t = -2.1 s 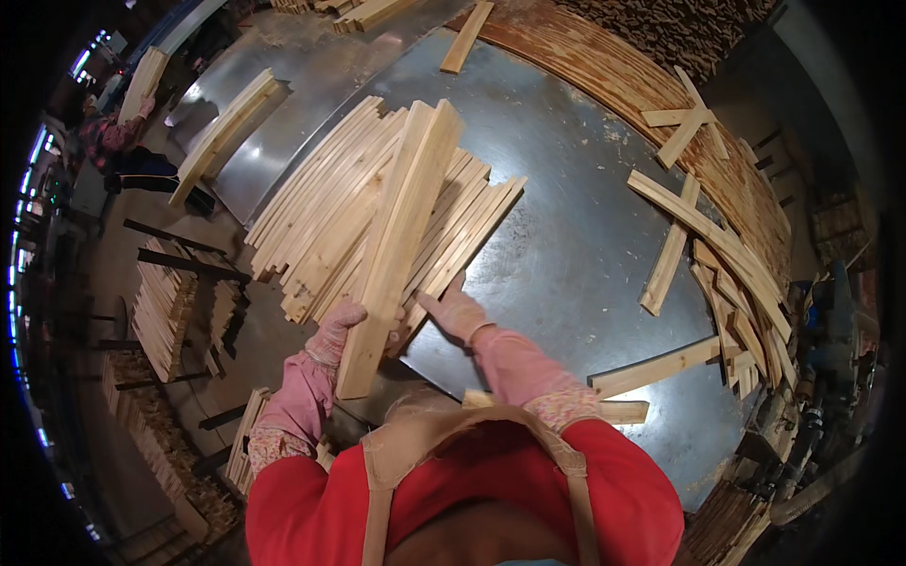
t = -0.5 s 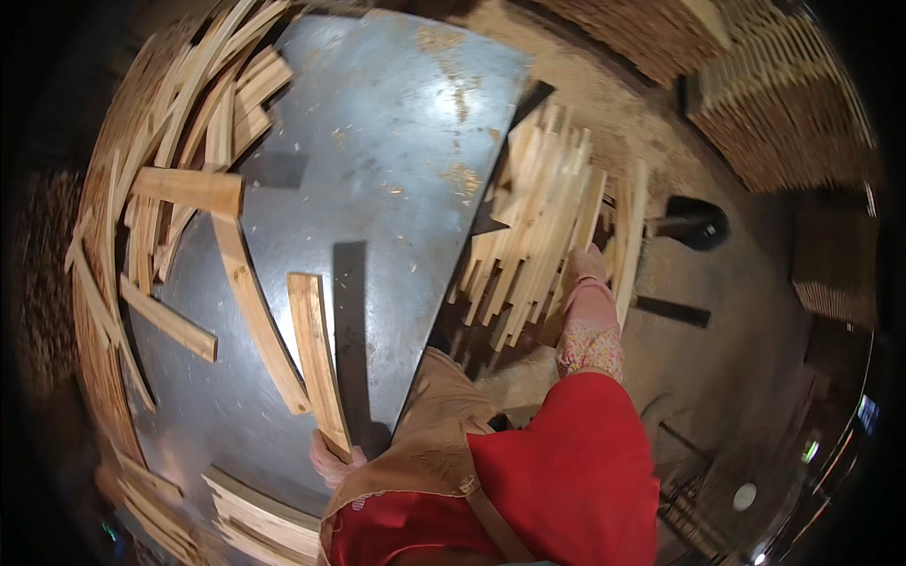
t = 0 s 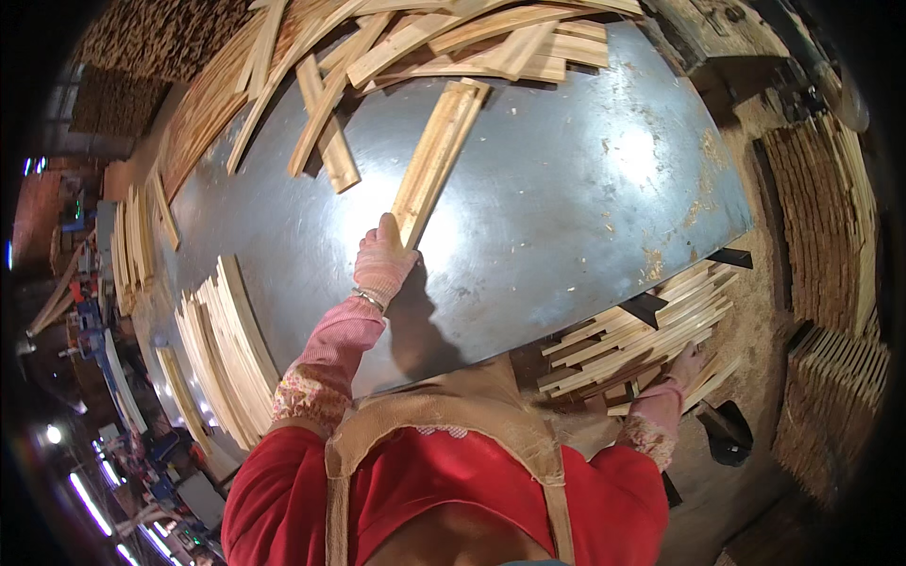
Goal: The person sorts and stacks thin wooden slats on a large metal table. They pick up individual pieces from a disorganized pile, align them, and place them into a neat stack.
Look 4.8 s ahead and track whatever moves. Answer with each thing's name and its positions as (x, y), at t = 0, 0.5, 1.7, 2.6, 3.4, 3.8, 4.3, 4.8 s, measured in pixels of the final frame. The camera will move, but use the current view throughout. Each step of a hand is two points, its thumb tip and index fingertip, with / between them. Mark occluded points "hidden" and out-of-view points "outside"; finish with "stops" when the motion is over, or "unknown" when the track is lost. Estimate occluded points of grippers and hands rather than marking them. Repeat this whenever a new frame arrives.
pale wooden slat: (443, 163) (308, 265) (241, 307) hidden hidden hidden hidden hidden
pale wooden slat: (425, 158) (295, 256) (235, 311) hidden hidden hidden hidden hidden
long pale wooden slat: (276, 82) (276, 82) (276, 82) (252, 156) (277, 334) (287, 327) (287, 327) hidden
narrow wooden slat: hidden hidden (334, 285) (359, 253) (365, 268) (367, 275) (302, 305) (302, 305)
pale wooden slat: hidden hidden hidden (334, 82) (316, 263) (316, 263) (316, 263) (278, 313)
left hand: (414, 257)/(388, 224) (319, 314)/(337, 295) (266, 279)/(241, 264) (278, 221)/(288, 217) (316, 387)/(296, 378) (318, 400)/(309, 398) (308, 414)/(320, 404) (269, 435)/(291, 420)
right hand: (693, 341)/(702, 348) (376, 229)/(378, 210) (356, 234)/(369, 222) (371, 67)/(355, 61) (287, 351)/(298, 321) (398, 305)/(381, 269) (311, 297)/(297, 270) (298, 261)/(309, 243)

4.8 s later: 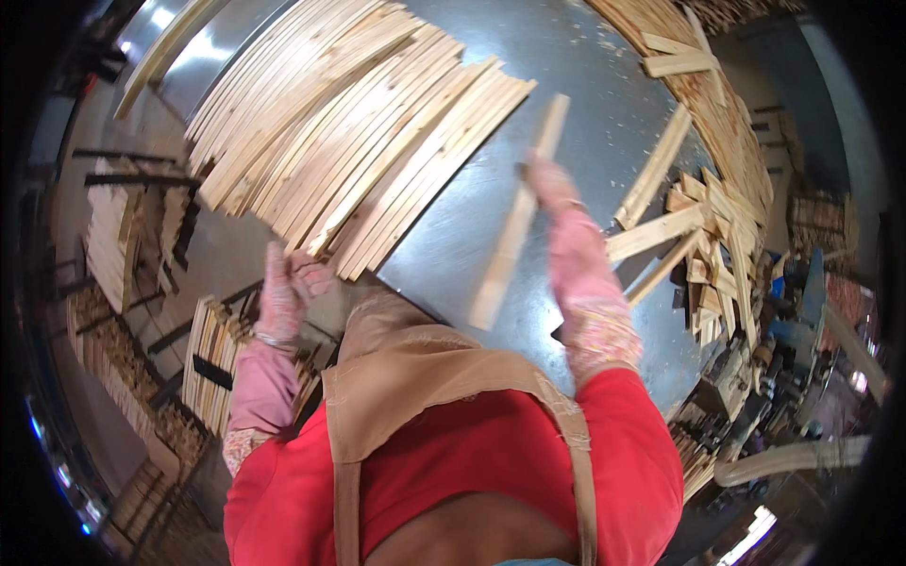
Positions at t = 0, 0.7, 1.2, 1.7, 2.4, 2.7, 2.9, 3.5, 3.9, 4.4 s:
small bundle of wooden slats: (297, 106) (319, 85) (310, 74) (307, 86) stops
pale wooden slat: (654, 166) (641, 158) (664, 157) (651, 153) (474, 161) hidden hidden hidden hidden hidden
wide golden wooden slat: (644, 238) (644, 238) (644, 238) (644, 238) (643, 285) (625, 262) (587, 219) (484, 168) stops
pale wooden slat: hidden hidden (661, 237) (661, 237) (661, 237) (661, 237) (661, 241) (489, 186) (505, 174) (505, 174)
left hand: (272, 242)/(311, 250) (247, 153)/(241, 134) (260, 171)/(241, 116) (363, 197)/(365, 150) (437, 218)/(431, 170) (561, 287)/(549, 266) (543, 263)/(521, 254) (426, 247)/(420, 207) (407, 256)/(402, 213) (426, 251)/(417, 211)
right hand: (522, 169)/(533, 167) (594, 202)/(614, 196) (416, 239)/(436, 216) (624, 141)/(627, 152) (594, 290)/(617, 287) (583, 294)/(587, 286) (615, 244)/(639, 249) (442, 259)/(441, 225) (683, 145)/(705, 144) (684, 194)/(700, 192)

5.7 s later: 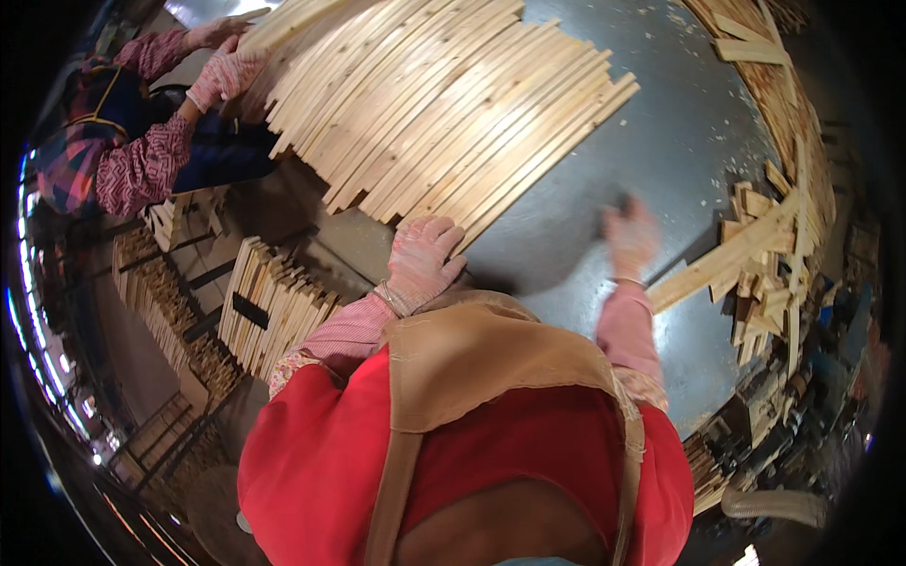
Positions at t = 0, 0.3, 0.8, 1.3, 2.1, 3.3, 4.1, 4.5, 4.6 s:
batch of aligned wooden slats: (510, 149) (510, 149) (500, 141) (541, 145) (652, 28) (486, 133) (445, 68) (430, 58) (429, 52)
left hand: (459, 260)/(456, 229) (344, 190)/(310, 184) (351, 175)/(327, 184) (505, 129)/(487, 103) (594, 9)/outside (387, 141)/(386, 120) (308, 119)/(284, 97) (304, 95)/(288, 81) (316, 97)/(298, 80)
right hand: (607, 215)/(631, 204) (695, 279)/(717, 292) (518, 204)/(545, 201) (609, 172)/(623, 171) (750, 134)/(760, 114) (566, 182)/(565, 180) (479, 108)/(516, 107) (473, 100)/(509, 99) (475, 101)/(507, 100)

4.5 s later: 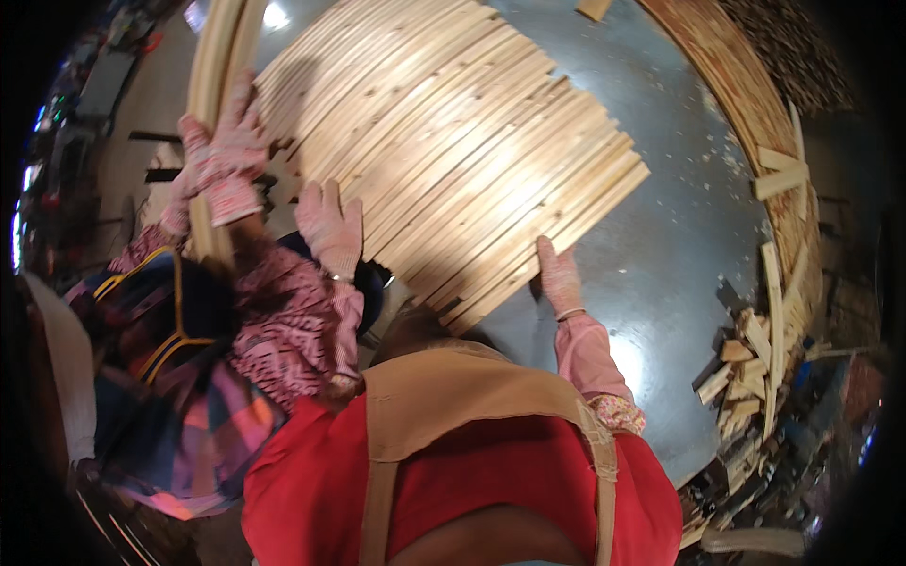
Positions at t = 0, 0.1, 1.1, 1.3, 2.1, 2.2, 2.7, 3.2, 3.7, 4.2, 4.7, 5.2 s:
thin wooden slat: hidden hidden (479, 150) (520, 182) (554, 235) stops
left hand: (359, 205)/(340, 184) (374, 209)/(353, 186) (432, 214)/(417, 196) (471, 214)/(473, 188) (389, 179)/(418, 178) (405, 180)/(449, 188) (408, 152)/(458, 163) (316, 140)/(329, 128) (264, 147)/(318, 117) (272, 126)/(319, 94) (159, 153)/(204, 102) (513, 326)/(518, 283)
right hand: (540, 238)/(565, 228) (542, 238)/(564, 228) (586, 59)/(586, 54) (665, 150)/(685, 143) (561, 238)/(587, 218) (558, 239)/(584, 221) (560, 243)/(590, 225) (555, 243)/(585, 223) (550, 242)/(584, 223) (552, 239)/(582, 220) (536, 228)/(560, 215) (553, 241)/(569, 203)

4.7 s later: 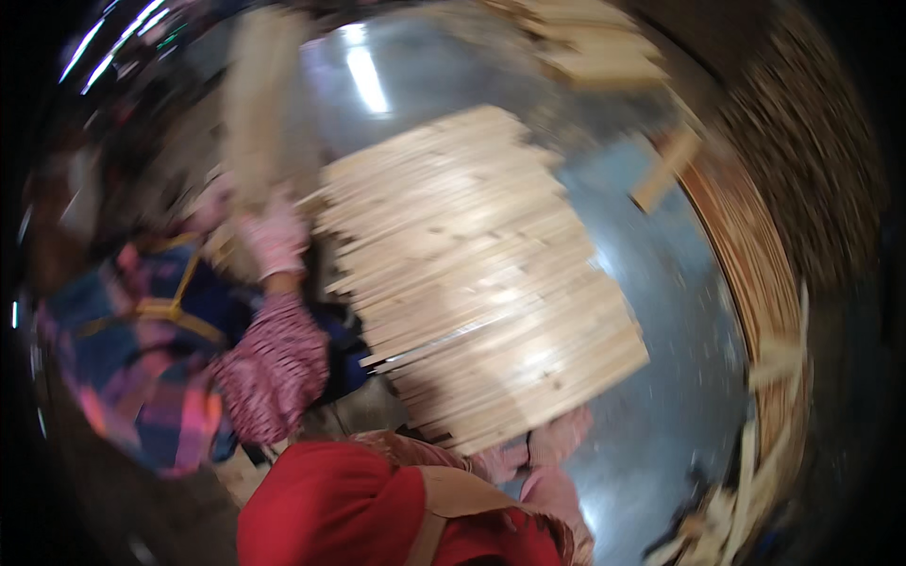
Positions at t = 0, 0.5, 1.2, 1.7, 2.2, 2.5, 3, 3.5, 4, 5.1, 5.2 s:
knotty wooden slat: hidden (765, 483) (755, 470) (632, 516) (593, 541) (588, 486) (608, 466) (569, 421) (557, 422) (595, 371) (590, 372)
knotty wooden slat: hidden (743, 491) (743, 491) (671, 447) (620, 481) (620, 481) (620, 481) (602, 459) (563, 455) (608, 386) (603, 386)
pale wooden slat: hidden hidden hidden (629, 509) (629, 509) (629, 510) (602, 409) (567, 375) (551, 379) (576, 360) (571, 360)
yellowish wooden slat: hidden hidden hidden (583, 516) (583, 516) (583, 516) (583, 516) (591, 502) (600, 487) (590, 376) (585, 376)
left hand: (244, 216)/(296, 191) (503, 476)/(517, 443) (542, 426)/(552, 393) (562, 426)/(569, 399) (541, 506)/(550, 480) (529, 500)/(532, 471) (571, 487)/(580, 470) (542, 441)/(550, 442) (521, 429)/(542, 457) (523, 439)/(524, 396) (522, 440)/(522, 398)
right hand: (544, 404)/(566, 395) (555, 416)/(577, 386) (760, 453)/(767, 456) (635, 494)/(658, 478) (586, 544)/(615, 518) (622, 528)/(648, 536) (612, 460)/(628, 450) (583, 458)/(582, 451) (585, 529)/(611, 517) (720, 472)/(739, 460) (718, 470)/(736, 458)

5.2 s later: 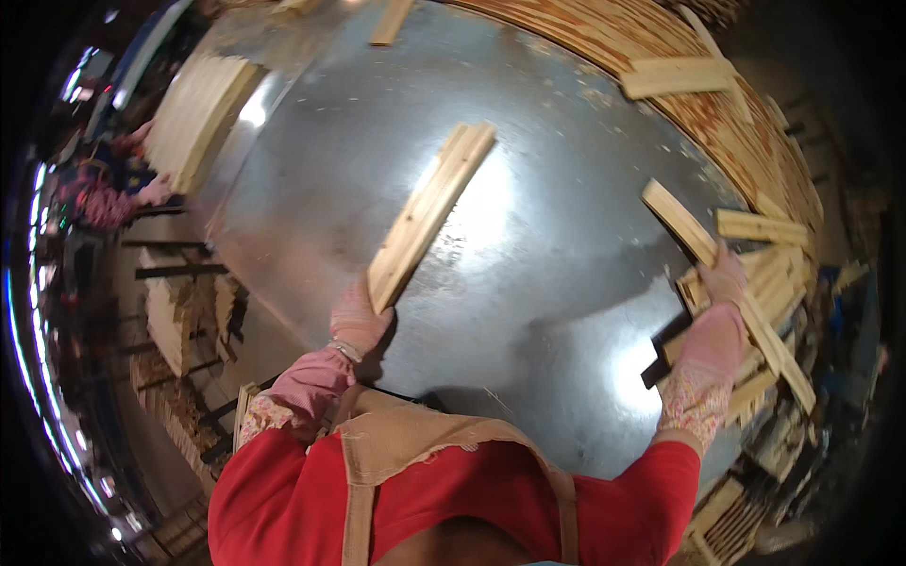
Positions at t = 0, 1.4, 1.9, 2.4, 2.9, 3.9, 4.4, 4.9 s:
knotty wooden slat: (419, 209) (376, 190) (376, 190) (376, 190) (376, 190) (376, 190) hidden hidden
knotty wooden slat: (436, 215) (398, 223) (398, 223) (398, 223) (398, 223) hidden hidden hidden
pale wooden slat: (428, 212) (388, 220) (388, 220) (388, 220) (388, 220) hidden hidden hidden
yellowish wooden slat: (444, 219) (417, 221) (417, 221) (417, 221) (417, 221) hidden hidden hidden
loose heap of wooden slats: (739, 311) (739, 311) (725, 307) (707, 306) (657, 307) (604, 329) (598, 308) (598, 308)
long yellowish wooden slat: hidden (781, 210) (781, 210) (781, 210) (781, 210) (756, 145) (797, 308) (665, 468)
left hand: (390, 311)/(361, 268) (568, 287)/(569, 242) (756, 229)/(762, 191) (736, 224)/(728, 211) (636, 300)/(616, 284) (710, 146)/(704, 115) (681, 194)/(712, 183) (692, 414)/(740, 427)
right hand: (701, 268)/(719, 245) (689, 421)/(696, 413) (765, 361)/(775, 370) (778, 341)/(780, 343) (726, 344)/(753, 329) (712, 359)/(710, 342) (739, 371)/(771, 362) (644, 506)/(667, 504)

